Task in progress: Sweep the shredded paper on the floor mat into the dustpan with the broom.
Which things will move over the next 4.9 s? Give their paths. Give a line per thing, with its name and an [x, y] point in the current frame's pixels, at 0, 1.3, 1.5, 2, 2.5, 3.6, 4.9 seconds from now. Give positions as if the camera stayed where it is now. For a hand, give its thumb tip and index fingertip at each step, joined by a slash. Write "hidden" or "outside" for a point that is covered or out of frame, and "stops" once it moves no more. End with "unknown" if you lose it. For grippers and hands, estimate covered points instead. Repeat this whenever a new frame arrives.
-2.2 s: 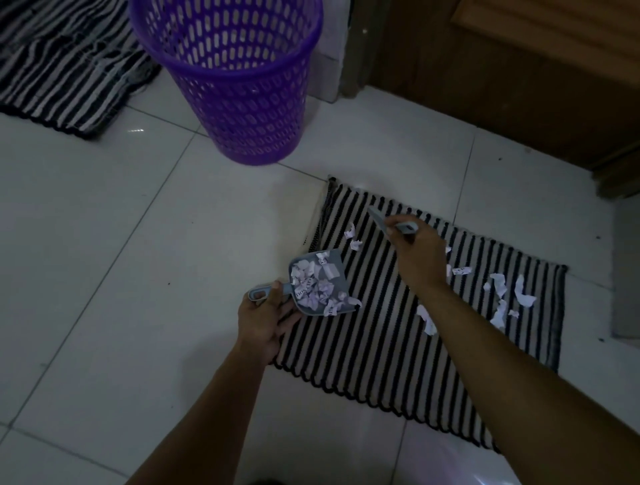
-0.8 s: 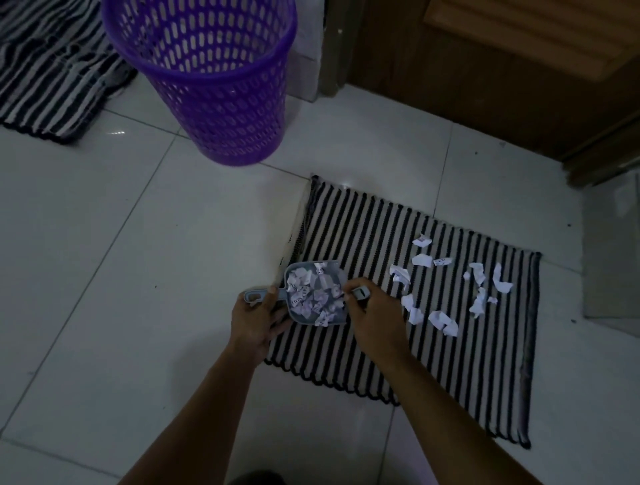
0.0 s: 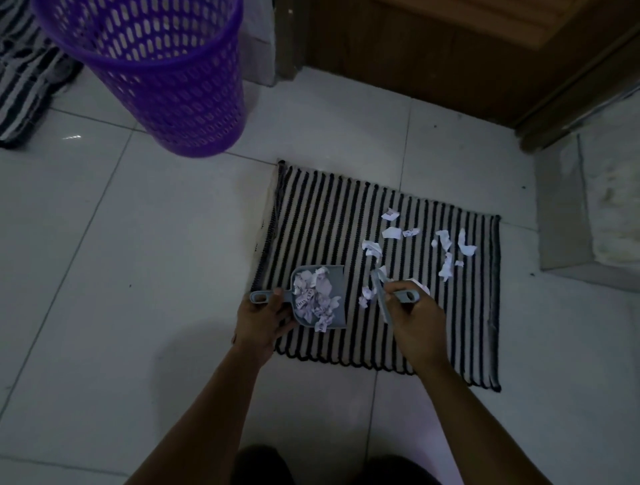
small grey-blue dustpan: [314, 297] [335, 295] [340, 294] [343, 294] [341, 292] [340, 290] [329, 266]
small grey-blue hand broom: [386, 296] [422, 286] [414, 290] [409, 295] [400, 284] [383, 295] [386, 244]
pile of shredded white paper: [315, 297] [336, 294] [342, 295] [344, 294] [342, 292] [342, 290] [330, 266]
left hand: [281, 290]/[284, 296] [301, 294]/[309, 297] [307, 293]/[316, 295] [308, 291]/[316, 293] [308, 288]/[318, 291] [305, 286]/[308, 289] [296, 263]/[302, 268]
right hand: [390, 294]/[385, 290] [428, 283]/[424, 278] [417, 287]/[411, 282] [413, 293]/[405, 290] [403, 284]/[396, 281] [384, 295]/[379, 289] [389, 243]/[383, 239]

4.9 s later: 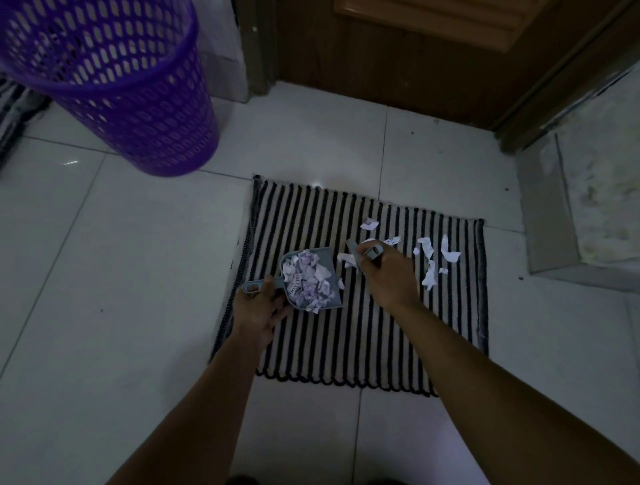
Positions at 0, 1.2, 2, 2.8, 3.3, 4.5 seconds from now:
small grey-blue dustpan: [306, 280] [303, 279] [311, 275] [329, 270] [322, 267] [320, 275]
small grey-blue hand broom: [361, 255] [328, 274] [393, 226] [381, 238] [368, 249] [370, 256]
pile of shredded white paper: [307, 280] [306, 280] [312, 275] [331, 269] [322, 267] [324, 274]
left hand: [272, 279]/[279, 284] [271, 282]/[283, 283] [275, 278]/[289, 279] [297, 275]/[304, 275] [289, 272]/[299, 274] [285, 277]/[293, 279]
right hand: [363, 254]/[358, 250] [331, 280]/[324, 274] [400, 231]/[391, 226] [389, 237]/[381, 230] [377, 254]/[367, 253] [376, 248]/[371, 244]

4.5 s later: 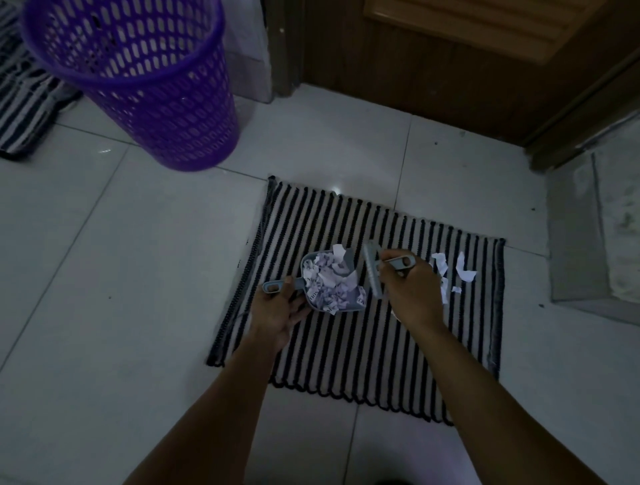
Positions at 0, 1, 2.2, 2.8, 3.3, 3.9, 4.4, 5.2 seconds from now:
small grey-blue dustpan: [327, 282] [327, 280] [361, 317] [362, 307] [378, 295] [377, 295] [389, 285] [395, 283]
small grey-blue hand broom: [379, 268] [363, 274] [425, 322] [418, 315] [451, 292] [417, 302] [462, 281] [459, 275]
pile of shredded white paper: [331, 282] [327, 279] [364, 315] [366, 306] [381, 295] [380, 295] [390, 283] [399, 281]
left hand: [291, 281]/[298, 284] [290, 282]/[301, 285] [326, 308]/[332, 312] [326, 304]/[333, 307] [344, 290]/[349, 292] [346, 289]/[349, 293] [352, 281]/[359, 283] [365, 277]/[366, 280]
right hand: [386, 260]/[381, 256] [371, 269]/[367, 263] [430, 323]/[422, 314] [424, 314]/[419, 304] [456, 289]/[446, 284] [422, 305]/[415, 296] [473, 280]/[469, 272] [466, 271]/[457, 265]

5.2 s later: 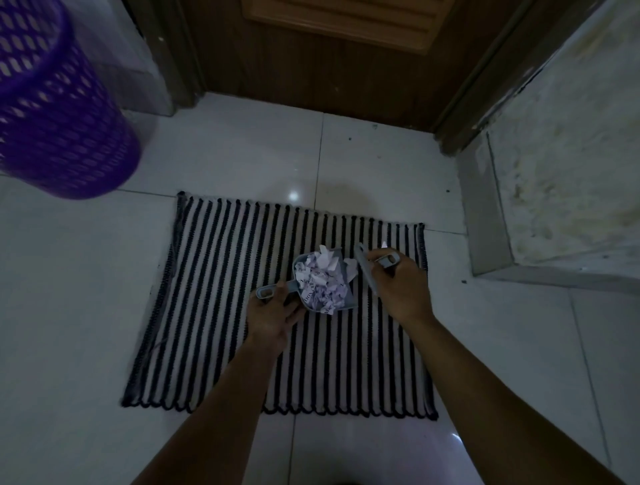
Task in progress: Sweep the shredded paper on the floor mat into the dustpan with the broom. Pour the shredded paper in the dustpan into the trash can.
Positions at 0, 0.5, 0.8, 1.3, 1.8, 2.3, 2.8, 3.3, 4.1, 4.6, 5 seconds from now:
small grey-blue dustpan: [319, 283] [315, 283] [315, 283] [319, 283] [343, 279] [343, 280] [335, 270] [330, 269] [115, 159] outside outside
small grey-blue hand broom: [371, 267] [363, 272] [350, 280] [377, 271] [399, 250] [383, 276] [382, 263] [381, 271] [258, 179] outside outside
pile of shredded white paper: [322, 281] [320, 281] [318, 283] [323, 284] [340, 282] [338, 283] [332, 272] [329, 271] [212, 193] [34, 164] [40, 96]
left hand: [285, 282]/[291, 285] [281, 282]/[285, 283] [280, 282]/[286, 284] [284, 284]/[290, 285] [311, 280]/[314, 281] [311, 280]/[311, 281] [300, 276]/[310, 276] [295, 277]/[304, 276] [23, 174]/[32, 184] outside outside
right hand: [376, 262]/[368, 257] [369, 264]/[361, 259] [356, 277]/[348, 273] [386, 266]/[378, 260] [407, 250]/[398, 246] [391, 273]/[384, 268] [395, 259]/[389, 254] [390, 265]/[384, 259] [280, 160]/[281, 144] outside outside

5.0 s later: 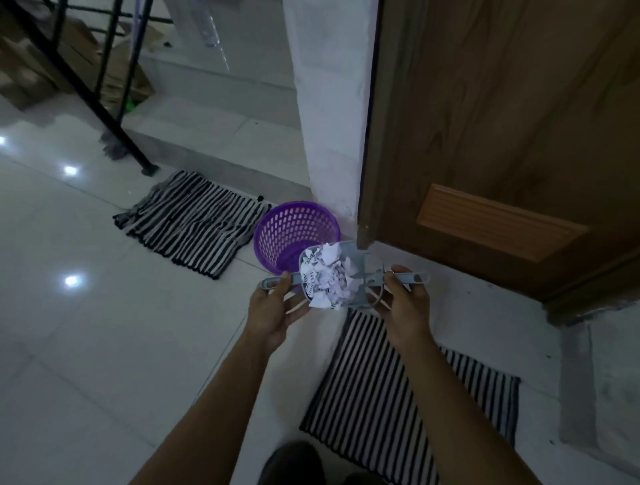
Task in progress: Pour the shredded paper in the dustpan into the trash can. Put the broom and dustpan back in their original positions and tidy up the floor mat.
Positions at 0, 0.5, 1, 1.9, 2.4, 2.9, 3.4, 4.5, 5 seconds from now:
small grey-blue dustpan: [328, 276] [287, 227] [266, 214] [272, 210] [347, 275] [385, 451] outside outside outside
small grey-blue hand broom: [375, 279] [322, 235] [299, 223] [298, 213] [377, 280] [418, 457] outside outside outside
pile of shredded white paper: [328, 276] [301, 248] [301, 248] [304, 269] stops
left hand: [289, 274]/[295, 279] [263, 228]/[262, 233] [266, 221]/[259, 221] [268, 214]/[261, 216] [327, 258]/[323, 259] [360, 379]/[356, 371] [423, 475]/[421, 470] [508, 455]/[514, 453] outside/[519, 468]
right hand: [385, 276]/[387, 270] [336, 240]/[338, 236] [312, 229]/[312, 224] [317, 217]/[318, 215] [399, 277]/[401, 275] [439, 429]/[444, 418] outside outside outside

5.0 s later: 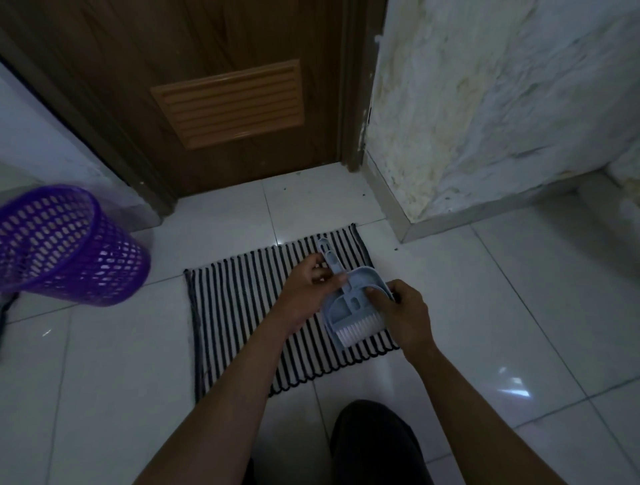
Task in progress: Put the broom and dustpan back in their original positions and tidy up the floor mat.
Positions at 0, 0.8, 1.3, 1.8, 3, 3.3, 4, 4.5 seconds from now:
small grey-blue dustpan: [355, 305] [372, 299] [429, 284] [436, 276] [409, 277] stops
small grey-blue hand broom: [354, 306] [371, 289] [429, 275] [433, 267] [407, 269] hidden hidden hidden
left hand: [347, 272]/[341, 262] [365, 256]/[361, 262] [372, 285]/[370, 279] [356, 292]/[357, 288] [250, 340]/[235, 321] [217, 331]/[216, 318] [203, 328]/[198, 327] [209, 325]/[193, 315]
right hand: [370, 290]/[379, 306] [385, 286]/[395, 304] [440, 275]/[441, 284] [445, 265]/[454, 271] [322, 324]/[329, 297] [295, 319]/[308, 289] [299, 319]/[308, 286] [313, 304]/[333, 272]

